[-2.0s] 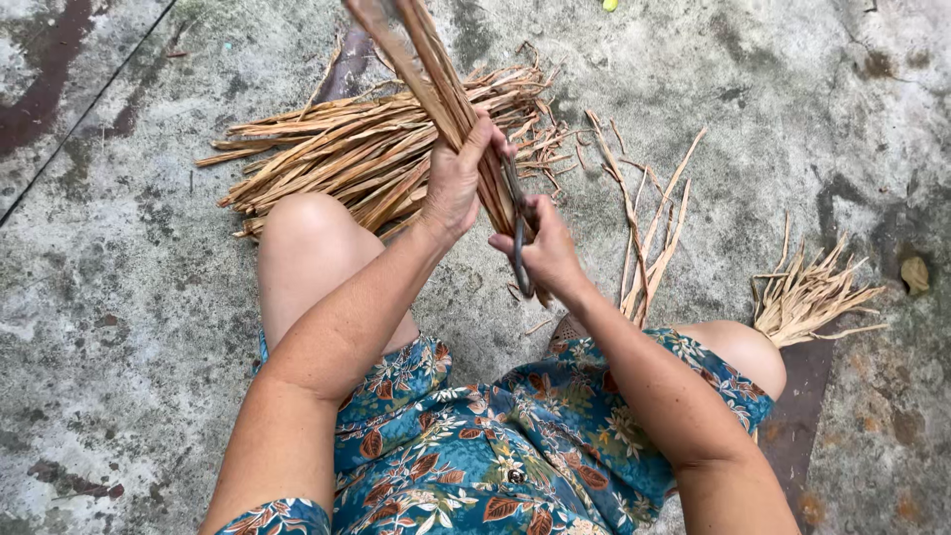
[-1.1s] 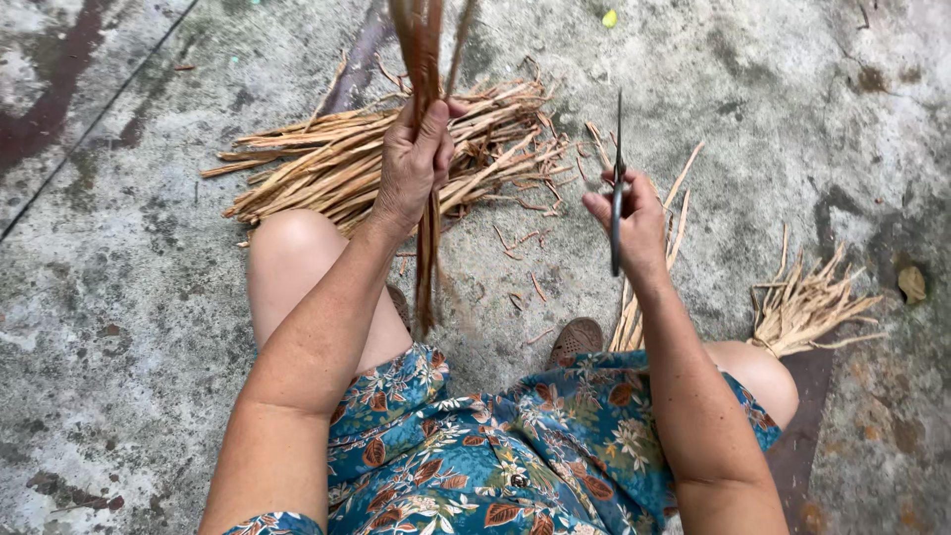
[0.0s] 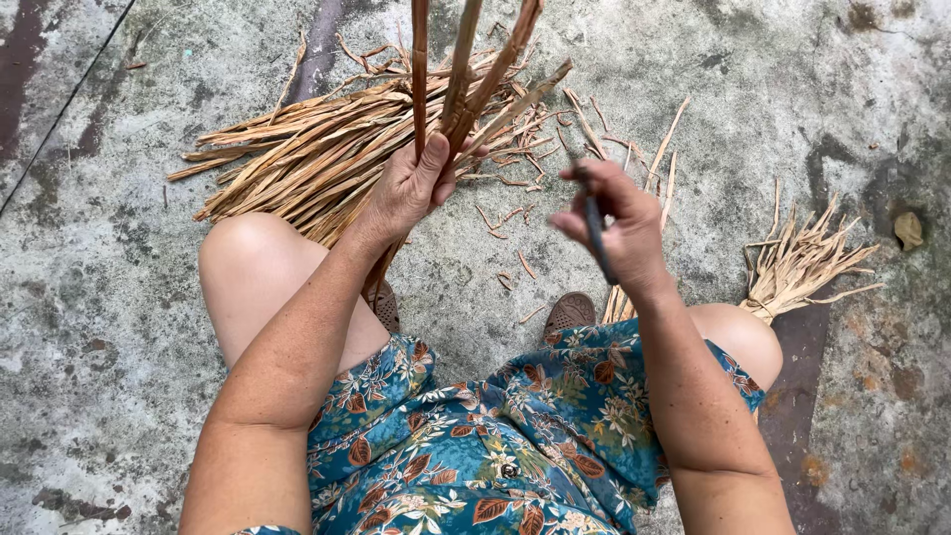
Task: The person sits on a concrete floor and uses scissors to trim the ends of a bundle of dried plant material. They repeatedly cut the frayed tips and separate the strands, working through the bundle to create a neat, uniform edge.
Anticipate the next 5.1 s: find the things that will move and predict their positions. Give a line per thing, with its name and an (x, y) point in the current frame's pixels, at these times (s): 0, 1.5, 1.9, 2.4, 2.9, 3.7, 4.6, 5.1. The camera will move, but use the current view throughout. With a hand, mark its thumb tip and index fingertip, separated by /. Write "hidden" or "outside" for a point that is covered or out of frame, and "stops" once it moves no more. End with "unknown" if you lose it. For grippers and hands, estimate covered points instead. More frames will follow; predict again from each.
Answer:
metal scissors: (588, 205) (577, 195) (640, 154) (624, 153) (645, 146) (552, 189) (609, 155) (656, 159)
handful of dried stalks: (425, 163) (417, 168) (409, 194) (399, 197) (394, 184) (389, 174) (418, 189) (424, 186)
left hand: (436, 138)/(479, 156) (436, 154)/(462, 150) (425, 199)/(455, 207) (410, 205)/(442, 216) (413, 181)/(442, 184) (414, 156)/(436, 168) (442, 193)/(453, 200) (438, 201)/(442, 189)
right hand: (548, 215)/(564, 175) (542, 212)/(554, 176) (619, 179)/(612, 140) (610, 183)/(599, 147) (612, 178)/(610, 156) (530, 226)/(535, 195) (574, 187)/(585, 154) (627, 182)/(631, 151)

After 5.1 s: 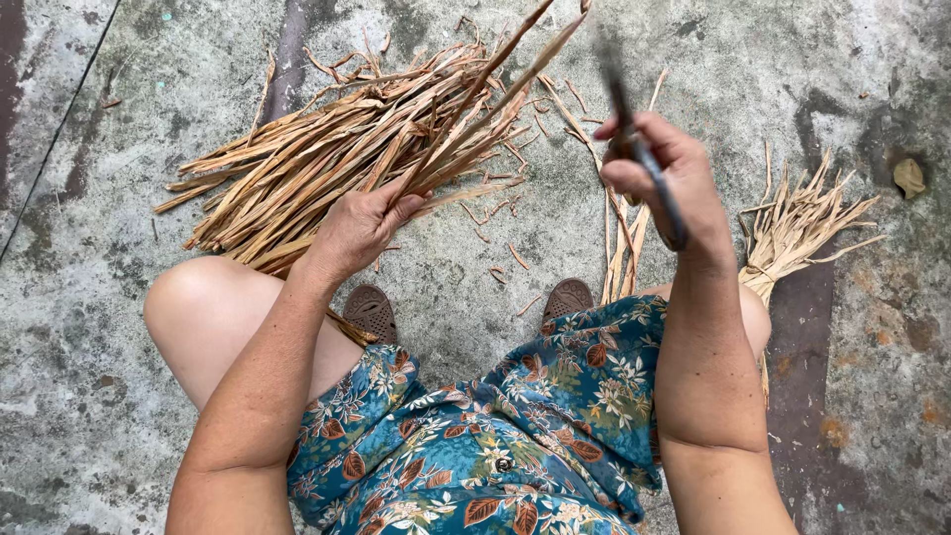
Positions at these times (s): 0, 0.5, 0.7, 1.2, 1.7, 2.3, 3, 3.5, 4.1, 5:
metal scissors: (630, 137) (607, 137) (599, 139) (674, 111) (647, 121) (679, 108) (527, 161) (694, 220) (684, 226) (730, 107)
handful of dried stalks: (404, 190) (408, 193) (408, 196) (399, 194) (401, 211) (387, 170) (499, 133) (678, 182) (628, 183) (628, 183)
left hand: (419, 203)/(423, 191) (428, 211)/(416, 207) (427, 212)/(421, 202) (415, 213)/(414, 207) (420, 230)/(411, 223) (395, 190)/(400, 175) (464, 66)/(489, 79) (388, 102)/(383, 92) (379, 230)/(362, 201) (396, 122)/(401, 110)
right hand: (603, 163)/(605, 131) (575, 173)/(588, 139) (568, 173)/(584, 144) (652, 130)/(640, 116) (657, 169)/(619, 138) (648, 120)/(644, 113) (496, 192)/(520, 159) (675, 222)/(693, 216) (653, 227)/(680, 236) (695, 113)/(710, 103)

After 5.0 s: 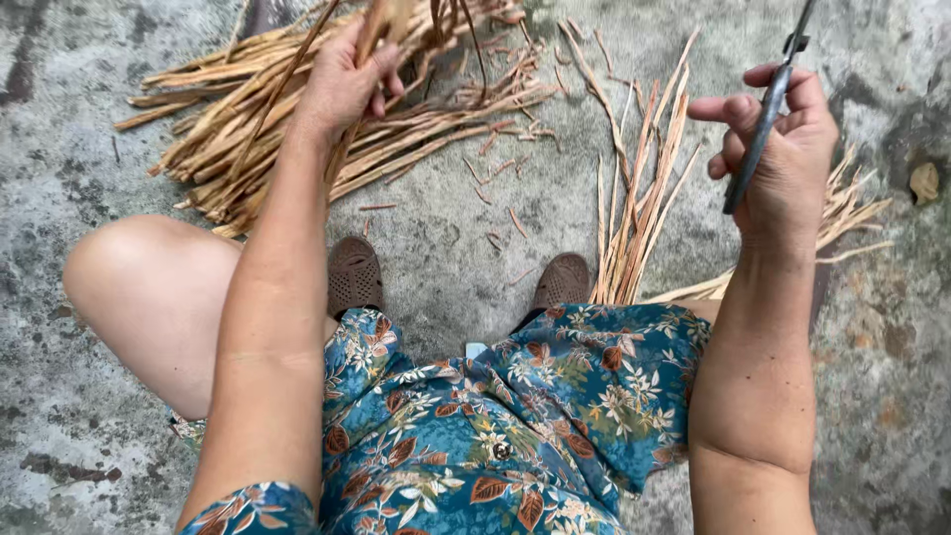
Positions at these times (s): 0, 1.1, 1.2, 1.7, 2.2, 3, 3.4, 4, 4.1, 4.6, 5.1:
metal scissors: (777, 89) (606, 87) (611, 87) (568, 95) (569, 98) (612, 82) (594, 97) (590, 91) (587, 90) (612, 85) (620, 81)
handful of dried stalks: (366, 67) (368, 44) (378, 48) (418, 58) (425, 56) (394, 46) (337, 12) (369, 23) (369, 22) (358, 14) (385, 37)
left hand: (399, 58)/(405, 43) outside outside outside outside (396, 23)/outside outside outside outside outside outside
right hand: (739, 91)/(755, 82) (582, 100)/(581, 93) (574, 100)/(583, 89) (526, 121)/(548, 98) (527, 137)/(552, 106) (566, 105)/(594, 84) (570, 108)/(565, 85) (565, 101)/(554, 104) (562, 104)/(552, 110) (582, 89)/(578, 96) (567, 99)/(587, 75)

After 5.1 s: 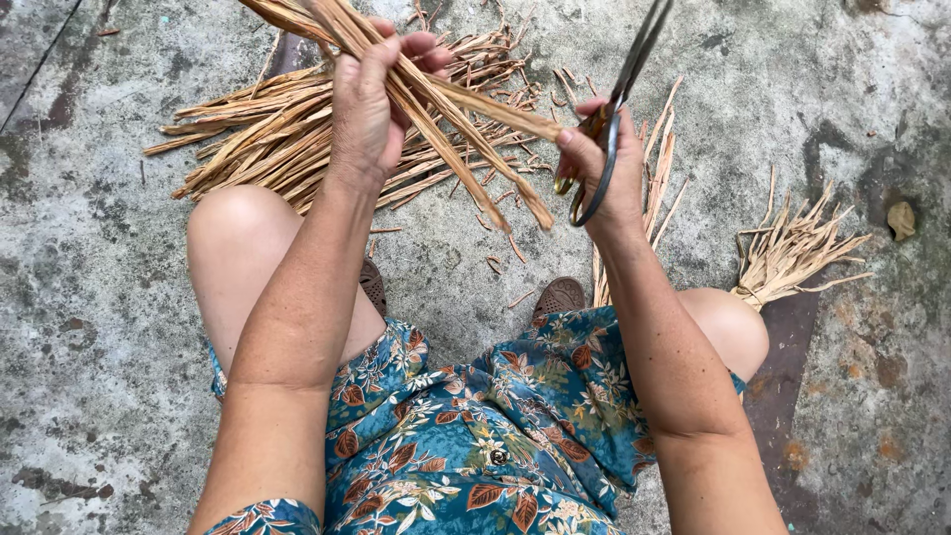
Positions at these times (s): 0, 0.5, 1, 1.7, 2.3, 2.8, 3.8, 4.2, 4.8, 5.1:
metal scissors: (609, 116) (593, 139) (496, 183) (518, 316) (557, 169) (545, 143) (623, 126) (608, 133) (617, 113) (516, 145)
handful of dried stalks: (398, 74) (387, 86) (432, 103) (358, 125) (355, 139) (422, 154) (405, 178) (401, 177) (398, 154) (402, 102)
left hand: (393, 39)/(391, 31) (363, 30)/(370, 20) (425, 57)/(442, 83) outside (359, 20)/(398, 30) (476, 116)/(498, 132) (477, 153)/(494, 177) (476, 148)/(485, 162) (451, 123)/(464, 132) (409, 71)/(434, 113)
right hand: (561, 131)/(579, 111) (555, 132)/(551, 131) (468, 212)/(477, 183) (503, 321)/(501, 316) (534, 203)/(556, 186) (513, 184)/(538, 136) (585, 159)/(602, 134) (567, 177)/(600, 119) (568, 147)/(589, 124) (469, 189)/(489, 146)

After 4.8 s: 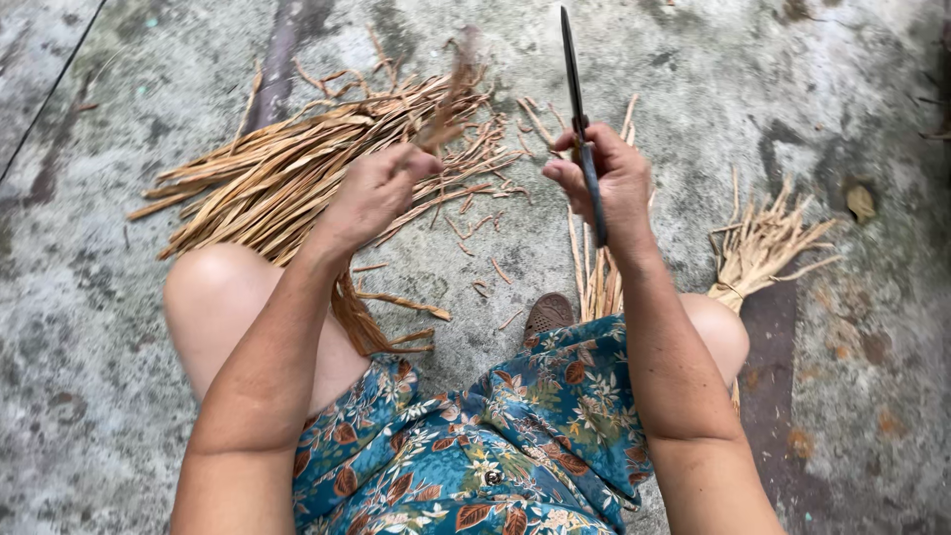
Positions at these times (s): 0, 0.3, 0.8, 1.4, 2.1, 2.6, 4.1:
metal scissors: (581, 134) (491, 173) (410, 243) (404, 293) (643, 243) (687, 218) (679, 127)
handful of dried stalks: (379, 193) (379, 145) (305, 157) (311, 159) (633, 210) (605, 212) (605, 212)
left hand: (426, 158)/(439, 165) (381, 116)/(408, 151) (154, 91)/(246, 113) (107, 70)/(197, 86) (316, 70)/(313, 82) (344, 220)/(335, 221) (328, 207)/(330, 216)
right hand: (539, 169)/(556, 146) (450, 218)/(465, 176) (398, 291)/(400, 240) (381, 317)/(389, 286) (619, 249)/(642, 246) (661, 219)/(675, 223) (645, 152)/(663, 125)

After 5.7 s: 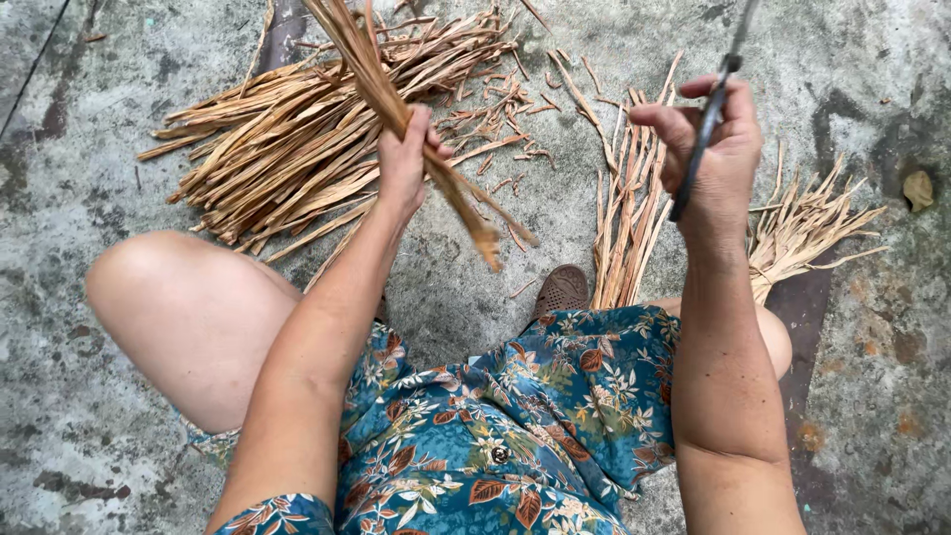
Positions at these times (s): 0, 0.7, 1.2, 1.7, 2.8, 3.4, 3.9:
metal scissors: (718, 97) (513, 182) (534, 152) (516, 239) (586, 116) (629, 108) (645, 100)
handful of dried stalks: (398, 119) (430, 108) (392, 100) (366, 121) (368, 140) (385, 137) (400, 149)
left hand: (428, 103)/(435, 114) (385, 13)/(398, 41) unknown
right hand: (646, 110)/(677, 91) (474, 205)/(479, 181) (517, 203)/(503, 161) (511, 265)/(515, 248) (570, 171)/(574, 113) (588, 151)/(614, 102) (602, 139)/(630, 102)

